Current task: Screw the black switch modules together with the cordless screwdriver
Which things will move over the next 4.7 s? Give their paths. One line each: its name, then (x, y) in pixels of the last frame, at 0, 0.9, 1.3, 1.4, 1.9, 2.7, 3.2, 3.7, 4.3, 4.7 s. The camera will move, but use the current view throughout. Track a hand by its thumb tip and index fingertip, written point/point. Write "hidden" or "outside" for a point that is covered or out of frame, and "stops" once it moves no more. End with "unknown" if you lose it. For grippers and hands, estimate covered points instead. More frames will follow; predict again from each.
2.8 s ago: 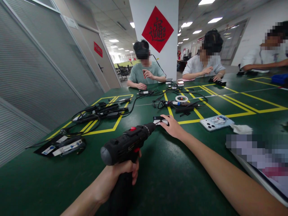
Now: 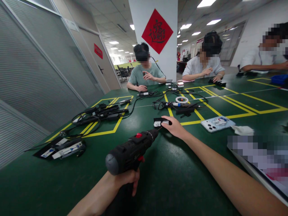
left hand: (143, 175)/(144, 160) (137, 173)/(143, 162) (142, 172)/(146, 159) (142, 172)/(145, 160) (142, 173)/(145, 161) (137, 173)/(143, 161) (137, 172)/(142, 161) (138, 173)/(144, 161) (138, 172)/(143, 161) (142, 173)/(144, 163)

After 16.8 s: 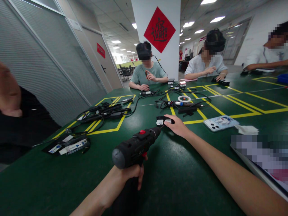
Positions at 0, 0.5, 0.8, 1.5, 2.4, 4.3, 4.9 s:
black and red cordless screwdriver: (137, 154) (137, 154) (137, 154) (137, 154) (138, 157) (165, 183) (168, 182)
left hand: (147, 168)/(148, 158) (148, 171)/(147, 160) (146, 169)/(147, 159) (146, 170)/(149, 157) (147, 175)/(152, 156) (152, 202)/(166, 163) (163, 128)/(164, 119)

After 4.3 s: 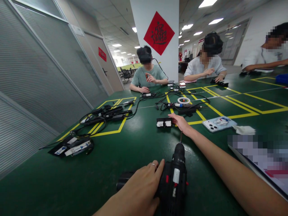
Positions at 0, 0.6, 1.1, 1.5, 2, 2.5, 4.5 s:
black and white switch module assembly: (164, 123) (165, 123) (166, 124) (163, 122) (162, 123) (164, 124) (154, 130)
left hand: (154, 199)/(166, 162) (164, 129)/(164, 120) (166, 128)/(166, 121) (162, 124)/(160, 116) (163, 126)/(161, 117) (163, 126)/(163, 121) (95, 161)/(83, 144)

